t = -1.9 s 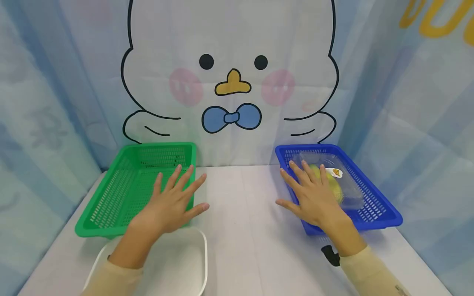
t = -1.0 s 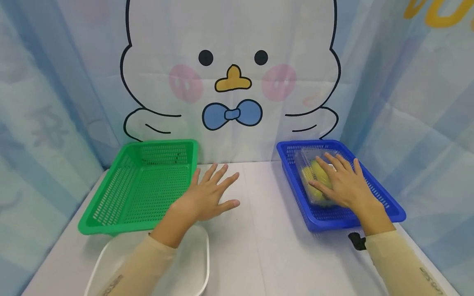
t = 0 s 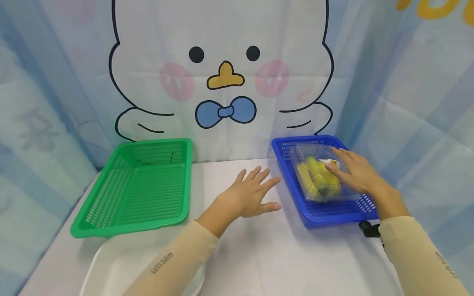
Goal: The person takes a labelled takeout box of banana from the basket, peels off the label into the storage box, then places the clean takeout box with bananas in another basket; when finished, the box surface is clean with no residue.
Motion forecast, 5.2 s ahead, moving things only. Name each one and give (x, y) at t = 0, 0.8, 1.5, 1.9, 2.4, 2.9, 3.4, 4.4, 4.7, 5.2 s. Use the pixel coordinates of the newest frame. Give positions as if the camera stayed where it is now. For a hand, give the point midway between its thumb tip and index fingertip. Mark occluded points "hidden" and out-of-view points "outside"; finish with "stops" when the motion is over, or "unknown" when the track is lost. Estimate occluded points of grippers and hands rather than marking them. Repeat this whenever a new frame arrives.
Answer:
white sticker label with banana picture: (330, 164) (330, 164) (330, 164) (330, 164) (329, 164) (324, 163) (324, 164) (325, 161) (330, 159) (337, 155)
right hand: (329, 156) (341, 150) (344, 147) (336, 152) (334, 154) (331, 159) (332, 160) (333, 152) (337, 150) (344, 145)

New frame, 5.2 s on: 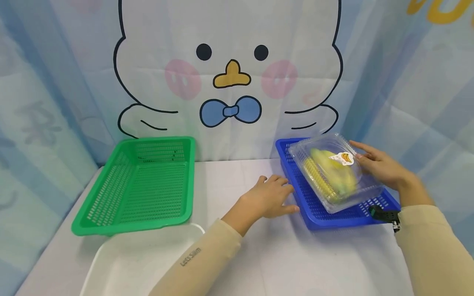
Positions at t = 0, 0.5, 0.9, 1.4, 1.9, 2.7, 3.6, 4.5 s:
clear plastic takeout box of bananas: (335, 173) (331, 170) (321, 171) (307, 173) (289, 182) (261, 212) (258, 230) (254, 247)
white sticker label with banana picture: (344, 159) (342, 154) (331, 152) (317, 154) (297, 161) (268, 195) (261, 214) (253, 229)
left hand: (298, 198) (280, 197) (264, 195) (244, 188) (226, 191) (207, 202) (211, 232) (204, 250)
right hand: (351, 148) (348, 144) (337, 141) (321, 141) (301, 146) (267, 175) (258, 192) (250, 207)

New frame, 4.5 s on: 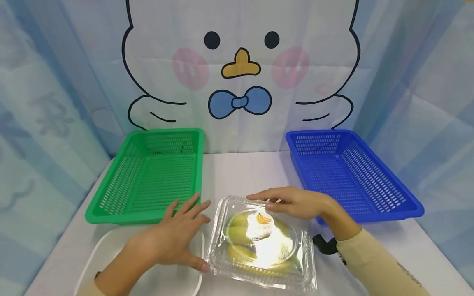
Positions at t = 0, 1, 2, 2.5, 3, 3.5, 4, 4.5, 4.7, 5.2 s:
clear plastic takeout box of bananas: (262, 242) (261, 245) (256, 243) (256, 243) (255, 243) (255, 238) (252, 234) (251, 231) stops
white sticker label with banana picture: (261, 224) (262, 225) (256, 224) (256, 224) (256, 224) (252, 219) (251, 215) stops
left hand: (212, 243) (200, 258) (208, 250) (219, 244) (218, 241) (220, 244) (221, 238) (221, 234) (222, 232) unknown
right hand: (258, 202) (256, 205) (258, 201) (276, 207) (294, 230) (299, 240) (292, 236) (289, 229) (288, 228) (278, 220)

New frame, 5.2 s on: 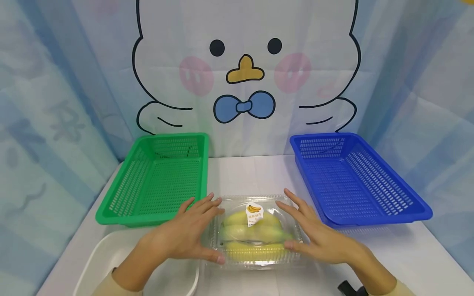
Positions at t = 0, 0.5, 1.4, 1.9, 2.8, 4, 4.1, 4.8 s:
white sticker label with banana picture: (254, 213) (254, 213) (254, 213) (252, 211) (251, 207) (258, 190) (255, 191) (234, 196)
right hand: (282, 221) (267, 213) (257, 222) (256, 220) (260, 207) (264, 193) (260, 194) (242, 198)

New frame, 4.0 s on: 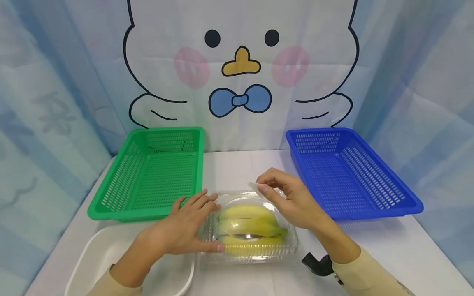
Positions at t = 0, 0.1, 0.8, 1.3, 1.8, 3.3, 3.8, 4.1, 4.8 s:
white sticker label with banana picture: (254, 186) (251, 187) (230, 192) (213, 193) (197, 199) (152, 225) (138, 245) (136, 250) (137, 255)
left hand: (224, 226) (224, 225) (222, 221) (207, 219) (177, 214) (117, 230) (108, 237) (105, 243) (106, 253)
right hand: (260, 189) (256, 189) (237, 194) (218, 197) (204, 206) (156, 229) (142, 246) (138, 249) (138, 250)

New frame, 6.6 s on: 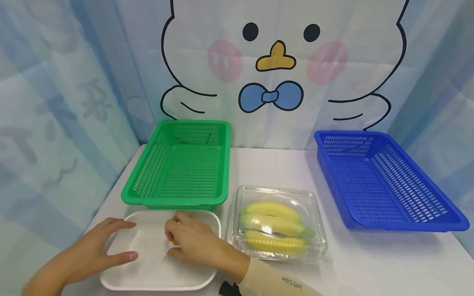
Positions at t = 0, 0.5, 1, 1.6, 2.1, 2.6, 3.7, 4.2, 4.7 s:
white sticker label with banana picture: (172, 243) (171, 247) (170, 252) (173, 250) (171, 251) (176, 251) stops
left hand: (139, 238) (138, 237) (141, 234) (143, 233) (141, 235) (141, 235) (149, 225) (172, 217) (179, 215)
right hand: (173, 245) (174, 255) (177, 257) (174, 266) (166, 262) (174, 260) (247, 212) (269, 209) (290, 205)

